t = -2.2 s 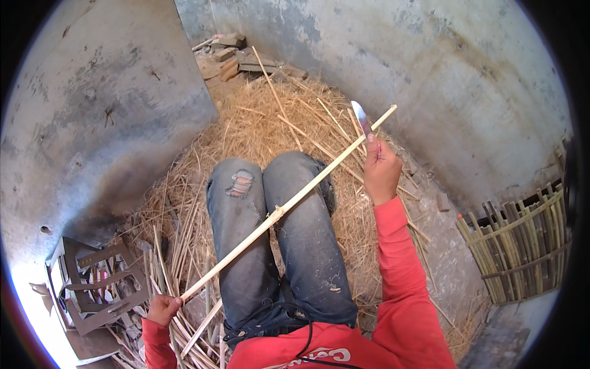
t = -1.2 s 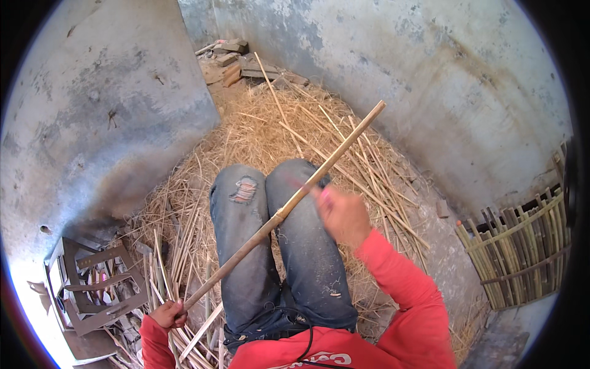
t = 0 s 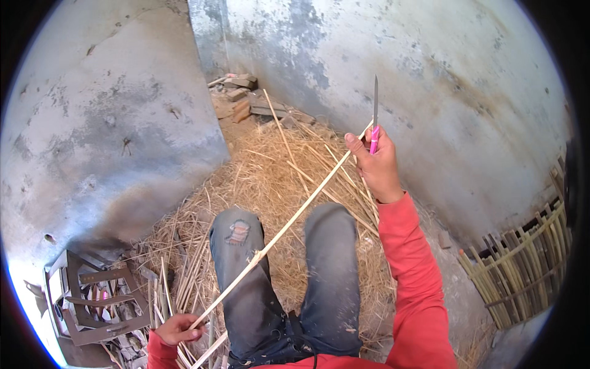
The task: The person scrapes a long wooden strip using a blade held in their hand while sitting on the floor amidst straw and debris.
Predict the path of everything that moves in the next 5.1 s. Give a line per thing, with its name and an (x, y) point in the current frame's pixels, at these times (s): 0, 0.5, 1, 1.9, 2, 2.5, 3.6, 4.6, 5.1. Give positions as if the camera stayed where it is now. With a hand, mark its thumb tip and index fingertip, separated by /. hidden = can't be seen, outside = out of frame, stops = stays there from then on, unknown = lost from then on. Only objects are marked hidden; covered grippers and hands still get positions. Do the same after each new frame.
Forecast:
long bamboo strip: (273, 242) (265, 178) (274, 156) (270, 178) (269, 178) (261, 182) (262, 175) (280, 173) (276, 165)
knife with pink handle: (375, 125) (332, 77) (321, 122) (314, 127) (307, 135) (319, 116) (311, 117) (346, 106) (292, 143)
left hand: (198, 333)/(203, 332) (249, 210)/(261, 212) (272, 155)/(273, 170) (271, 183)/(264, 203) (270, 184)/(263, 203) (259, 187)/(251, 208) (262, 163)/(251, 192) (265, 179)/(278, 197) (263, 168)/(280, 182)
right hand: (350, 135)/(364, 142) (314, 88)/(328, 97) (317, 127)/(319, 131) (311, 130)/(320, 147) (306, 135)/(316, 151) (320, 120)/(328, 140) (315, 119)/(317, 134) (347, 109)/(346, 124) (297, 144)/(306, 158)

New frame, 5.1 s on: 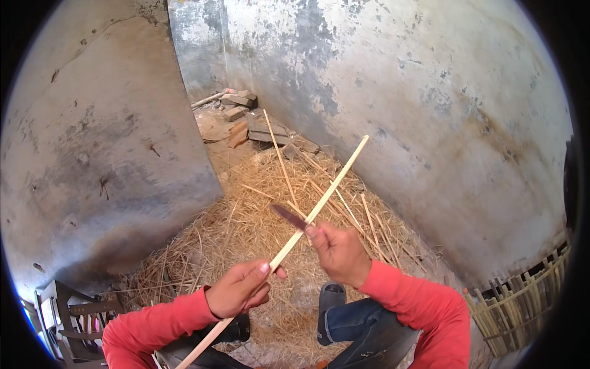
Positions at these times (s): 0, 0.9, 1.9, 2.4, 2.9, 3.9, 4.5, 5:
long bamboo strip: (280, 256) (278, 252) (295, 254) (292, 262) (287, 272) (288, 276) (293, 278) (295, 278)
knife with pink handle: (302, 225) (292, 220) (356, 186) (377, 182) (376, 181) (378, 182) stops
left hand: (263, 264)/(285, 277) (269, 237)/(297, 237) (284, 265)/(298, 252) (277, 283)/(278, 266) (274, 277)/(268, 276) (278, 275)/(273, 276) (271, 287)/(267, 287) (261, 272)/(262, 268)
right hand: (309, 231)/(319, 243) (300, 224)/(305, 235) (336, 200)/(338, 211) (356, 186)/(357, 196) (355, 188)/(357, 197) (355, 190)/(360, 200) (361, 189)/(366, 198) (361, 188)/(366, 197)

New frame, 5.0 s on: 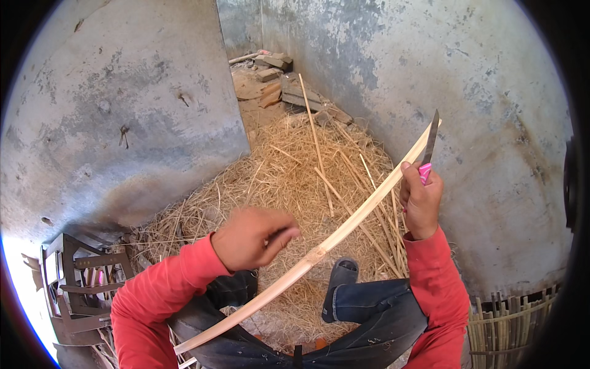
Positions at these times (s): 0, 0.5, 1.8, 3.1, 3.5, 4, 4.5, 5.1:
long bamboo strip: (323, 248) (323, 248) (377, 253) (343, 223) (330, 216) (336, 208) (333, 202) (350, 222)
knife with pink handle: (428, 160) (425, 160) (461, 175) (375, 188) (361, 222) (352, 200) (404, 170) (424, 165)
left hand: (290, 236)/(291, 232) (308, 279)/(314, 271) (305, 316)/(306, 312) (289, 267)/(296, 287) (287, 261)/(294, 282) (294, 257)/(313, 265) (290, 262)/(307, 271) (286, 280)/(297, 289)
right hand: (405, 163)/(408, 175) (403, 164)/(406, 176) (454, 156)/(446, 164) (383, 190)/(378, 218) (374, 209)/(381, 239) (356, 213)/(364, 228) (398, 176)/(398, 194) (413, 169)/(412, 191)

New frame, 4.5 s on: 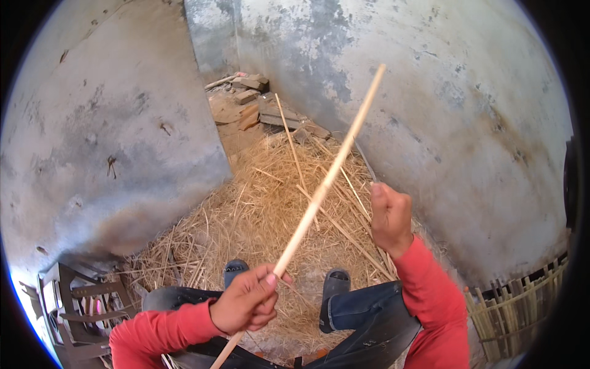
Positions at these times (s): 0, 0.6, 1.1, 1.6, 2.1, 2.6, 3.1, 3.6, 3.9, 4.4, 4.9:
long bamboo strip: (308, 217) (327, 234) (323, 240) (330, 243) (329, 244) (363, 258) (370, 299) (351, 307) (351, 303) (356, 290) (355, 291)
knife with pink handle: (373, 179) (394, 171) (437, 161) (431, 170) (389, 181) (466, 175) (496, 211) (397, 288) (410, 264) (380, 271) (348, 294)
left hand: (273, 275)/(290, 282) (271, 292)/(284, 300) (260, 298)/(271, 304) (266, 302)/(276, 306) (290, 291)/(302, 285) (261, 327)/(272, 322) (202, 348)/(196, 346) (227, 362)/(219, 366) (231, 361)/(223, 363) (248, 361)/(239, 367) (261, 363)/outside
right hand: (367, 185)/(372, 202) (383, 177)/(386, 197) (435, 165)/(427, 187) (407, 173)/(421, 193) (364, 193)/(365, 205) (458, 166)/(445, 162) (491, 203)/(482, 192) (412, 291)/(402, 296) (404, 272)/(400, 283) (379, 285)/(378, 295) (362, 298)/(357, 301)

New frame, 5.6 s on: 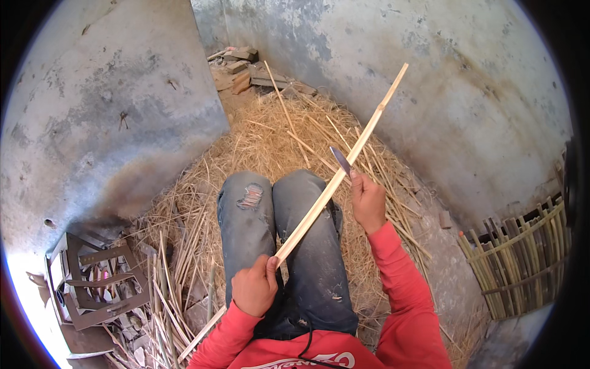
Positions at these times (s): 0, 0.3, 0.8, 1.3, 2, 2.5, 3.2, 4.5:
long bamboo strip: (340, 174) (339, 171) (326, 192) (324, 187) (328, 174) (324, 191) stops
knife with pink handle: (348, 170) (337, 183) (355, 145) (331, 179) (333, 174) (358, 140) (356, 130) (320, 176)
left hand: (272, 259)/(269, 270) (275, 255)/(273, 266) (254, 290)/(247, 292) (269, 292)/(264, 296) (267, 283)/(272, 292) (240, 302)/(248, 314) (241, 297)/(254, 308) (251, 298)/(265, 305)
right hand: (344, 184)/(347, 200) (336, 195)/(342, 208) (360, 151)/(359, 161) (338, 183)/(338, 197) (341, 179)/(343, 194) (364, 143)/(363, 157) (362, 134)/(360, 148) (330, 172)/(331, 184)

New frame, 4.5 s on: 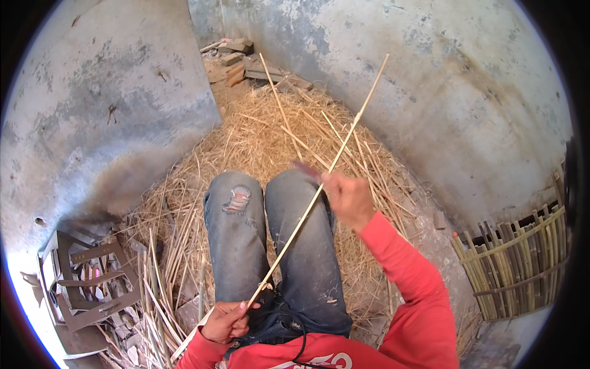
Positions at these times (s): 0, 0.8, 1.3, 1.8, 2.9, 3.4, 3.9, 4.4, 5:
long bamboo strip: (321, 187) (327, 187) (333, 178) (334, 171) (297, 92) (215, 222) (262, 259) (288, 258) (285, 251)
knife with pink handle: (317, 176) (350, 137) (352, 157) (347, 149) (367, 229) (370, 211) (369, 185) (310, 230) (313, 213)
left hand: (243, 303)/(258, 309) (245, 302)/(260, 308) (259, 294)/(275, 298) (263, 290)/(280, 293) (321, 242)/(332, 226) (252, 247)/(255, 224) (256, 270)/(248, 269) (288, 260)/(286, 255) (282, 265)/(287, 244)
right hand: (329, 173)/(329, 185) (353, 144)/(349, 156) (361, 160)/(361, 178) (351, 158)/(350, 175) (327, 238)/(356, 244) (351, 221)/(351, 220) (354, 194)/(363, 185) (311, 244)/(325, 247) (314, 225)/(332, 226)

